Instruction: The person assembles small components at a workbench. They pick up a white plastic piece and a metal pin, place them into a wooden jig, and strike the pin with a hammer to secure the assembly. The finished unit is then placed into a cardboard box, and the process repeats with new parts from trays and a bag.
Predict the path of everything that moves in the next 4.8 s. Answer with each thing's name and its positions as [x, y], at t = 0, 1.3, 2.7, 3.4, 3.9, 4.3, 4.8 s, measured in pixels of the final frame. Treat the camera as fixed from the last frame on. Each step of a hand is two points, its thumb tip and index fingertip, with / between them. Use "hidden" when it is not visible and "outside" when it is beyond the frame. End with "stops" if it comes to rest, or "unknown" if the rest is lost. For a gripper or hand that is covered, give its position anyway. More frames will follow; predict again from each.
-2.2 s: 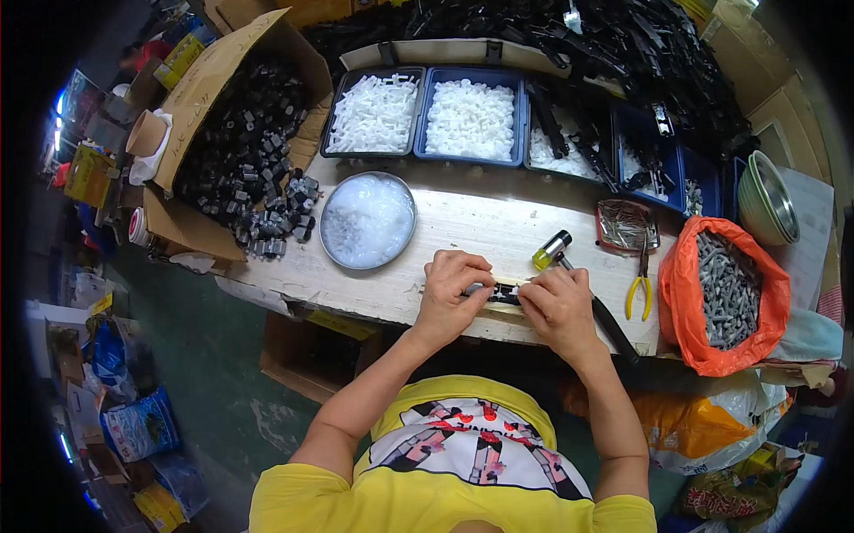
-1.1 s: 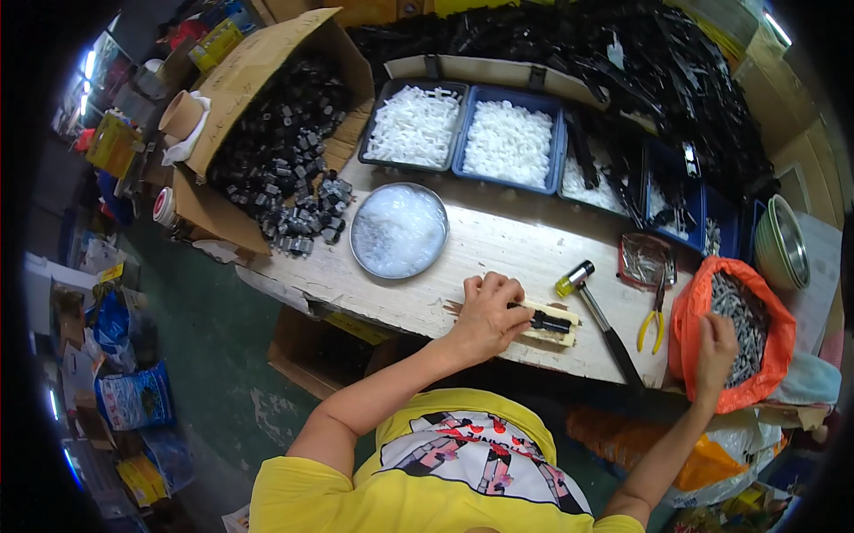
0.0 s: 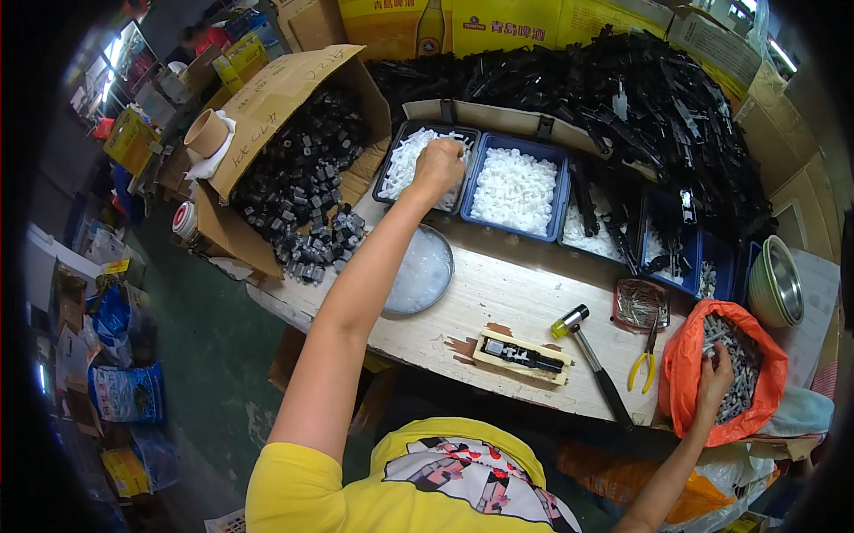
grey cylindrical part: hidden [711, 347] [542, 355] [549, 363] stops
white plastic stem: [460, 152] [383, 253] [515, 341] [528, 355] stops
left hand: [454, 159]/[460, 154] [380, 253]/[378, 246] [509, 341]/[514, 329] [518, 363]/[525, 337] [516, 364]/[522, 358] stops
right hand: [709, 358]/[718, 343] [705, 346]/[701, 343] [552, 364]/[550, 354] [563, 368]/[563, 368] stops

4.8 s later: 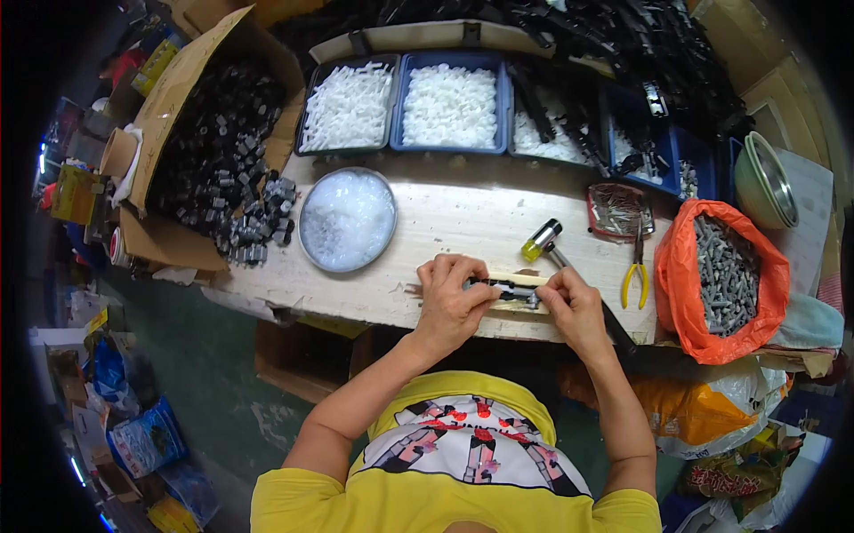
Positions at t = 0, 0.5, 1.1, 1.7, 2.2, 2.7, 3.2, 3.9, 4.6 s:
mallet with yellow tip and black handle: [564, 264] [564, 264] [564, 264] [564, 264] [571, 277] [586, 276] [580, 339] [553, 316] [531, 289]
long black plastic housing: [507, 290] [501, 294] [501, 293] [514, 295] [508, 294] [509, 292] [508, 294] [494, 291] [482, 287]
black plastic cover strip: hidden hidden [668, 176] [517, 283] [508, 289] [509, 288] [508, 290] [493, 287] [481, 284]
left hand: [488, 302]/[494, 295] [483, 302]/[489, 295] [484, 302]/[489, 295] [487, 306]/[497, 277] [479, 302]/[498, 286] [458, 303]/[502, 289] [466, 305]/[503, 291] [457, 289]/[482, 243] [426, 311]/[415, 255]
right hand: [539, 290]/[550, 290] [577, 232]/[582, 222] [658, 189]/[662, 174] [552, 276]/[547, 257] [573, 268]/[576, 255] [578, 274]/[580, 263] [561, 322]/[569, 312] [529, 292]/[540, 293] [484, 270]/[500, 273]

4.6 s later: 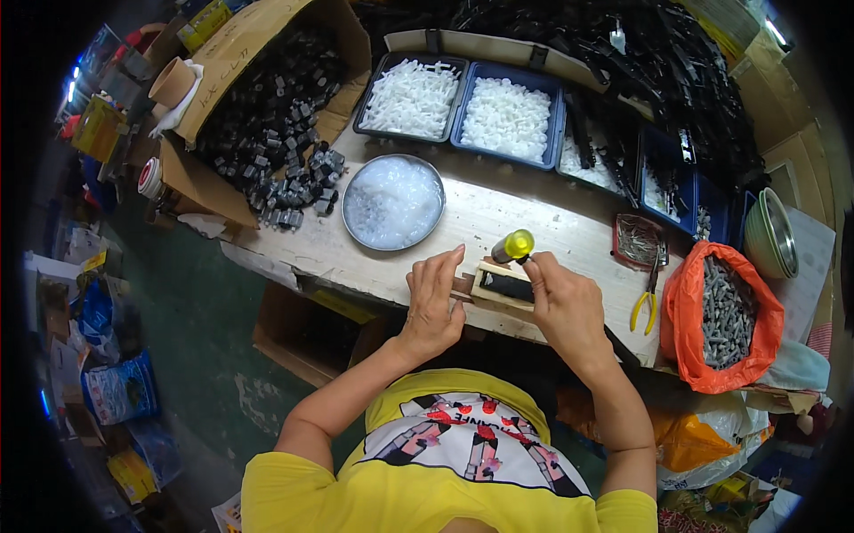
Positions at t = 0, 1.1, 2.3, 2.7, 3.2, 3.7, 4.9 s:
mallet with yellow tip and black handle: [560, 294] [602, 304] stops
yellow-handled pliers: [647, 296] [649, 293] [525, 334] [641, 289] [656, 277] hidden [662, 290]
long black plastic housing: [514, 288] [500, 279] [448, 339] hidden hidden hidden hidden
black plastic cover strip: [514, 285] [500, 279] [448, 339] hidden hidden hidden hidden
long black plastic housing: hidden hidden hidden hidden hidden [574, 114] [510, 289]
small grey block: hidden hidden hidden hidden hidden [303, 230] [358, 262]
left hand: [454, 304]/[458, 248] [517, 252]/[520, 232] [480, 305]/[490, 315] [341, 325]/[333, 309] [336, 209]/[323, 204] [316, 245]/[320, 228] [358, 274]/[355, 258]
right hand: [519, 272]/[531, 277] [637, 296]/[644, 302] [519, 348]/[532, 339] [633, 290]/[640, 293] [648, 274]/[659, 273] [573, 136]/[583, 128] [535, 310]/[525, 297]

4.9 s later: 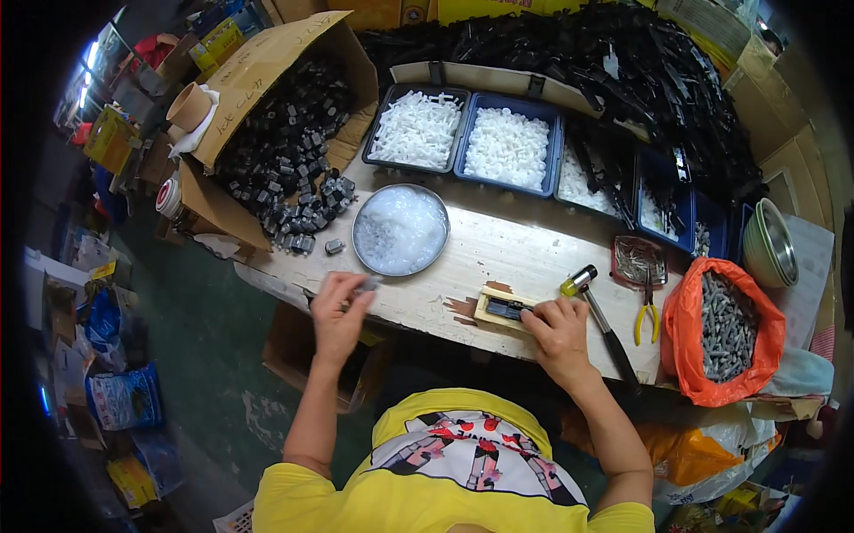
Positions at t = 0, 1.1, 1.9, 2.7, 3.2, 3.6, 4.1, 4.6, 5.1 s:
small grey block: [368, 284] [498, 303] stops
small white plastic piece: hidden hidden hidden [507, 219] [524, 295] [519, 285] [524, 295] [509, 302] hidden
thin metal pin: hidden hidden hidden [604, 264] [531, 285] [523, 283] [524, 293] hidden hidden
left hand: [369, 295]/[366, 280] [492, 305]/[490, 297] [504, 157]/[496, 148] [510, 228]/[515, 211] [524, 307]/[532, 268] [517, 298]/[523, 275] [515, 300]/[518, 283] [502, 305]/[507, 292] [568, 217]/[559, 212]
right hand: [537, 331]/[527, 318] [533, 328]/[521, 315] [628, 261]/[630, 259] [605, 272]/[605, 264] [537, 286]/[537, 278] [536, 286]/[539, 276] [530, 296]/[534, 293] [519, 311]/[518, 306] [626, 262]/[628, 255]

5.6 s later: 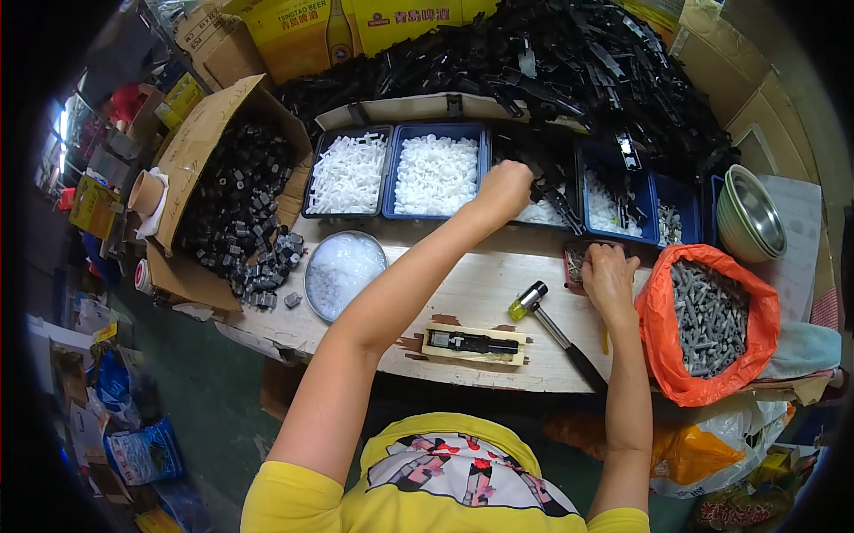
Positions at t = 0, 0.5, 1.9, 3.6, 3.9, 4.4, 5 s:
small white plastic piece: hidden [491, 280] [468, 334] hidden hidden hidden hidden
small white plastic piece: hidden hidden hidden hidden [602, 221] [495, 329] [480, 339]
thin metal pin: hidden [589, 265] [469, 331] hidden hidden hidden hidden
thin metal pin: hidden hidden hidden hidden [602, 267] [509, 316] [486, 330]
left hand: [521, 191]/[522, 187] [483, 283]/[490, 273] [458, 341]/[461, 326] [604, 201]/[605, 198] [605, 225]/[595, 232] [490, 332]/[501, 322] [483, 349]/[482, 336]
right hand: [588, 262]/[592, 260] [587, 272]/[589, 268] [478, 345]/[477, 338] [587, 273]/[581, 265] [604, 271]/[604, 266] [519, 311]/[520, 312] [495, 324]/[500, 323]

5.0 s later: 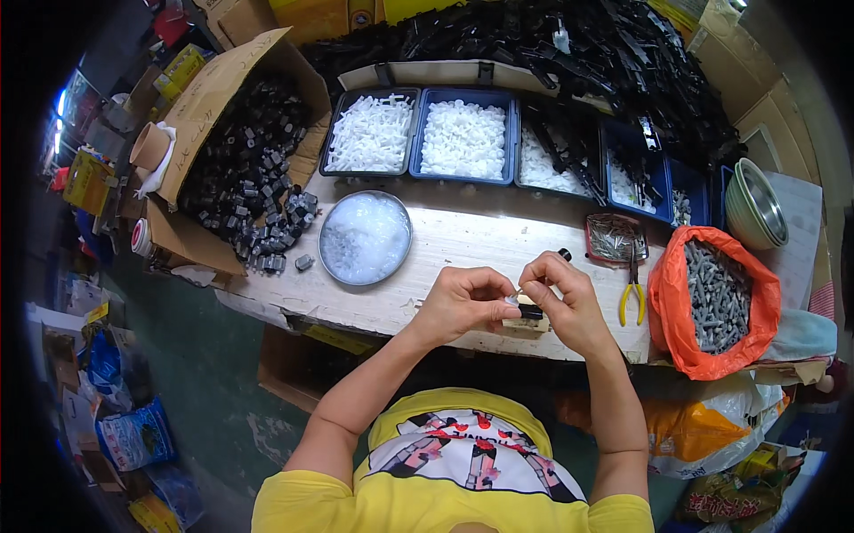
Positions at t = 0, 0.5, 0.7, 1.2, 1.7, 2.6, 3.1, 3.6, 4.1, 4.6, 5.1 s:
long black plastic housing: [522, 312] [522, 312] [522, 312] [522, 312] [502, 308] [509, 308] [513, 311] [504, 308] stops
left hand: [515, 312]/[512, 300] [515, 311]/[512, 298] [509, 313]/[513, 302] [501, 302]/[505, 294] [486, 303]/[491, 294] [495, 314]/[493, 306] [499, 321]/[503, 305] [386, 139]/[379, 129] [377, 134]/[385, 122] [378, 125]/[377, 124] [397, 132]/[388, 128]
right hand: [526, 287]/[531, 286] [522, 292]/[527, 291] [525, 293]/[522, 294] [520, 293]/[519, 290] [515, 309]/[517, 303] [567, 287]/[570, 281] [699, 307]/[709, 289] [701, 297]/[706, 289] [709, 292]/[710, 291] [707, 291]/[708, 291] [706, 291]/[711, 282]

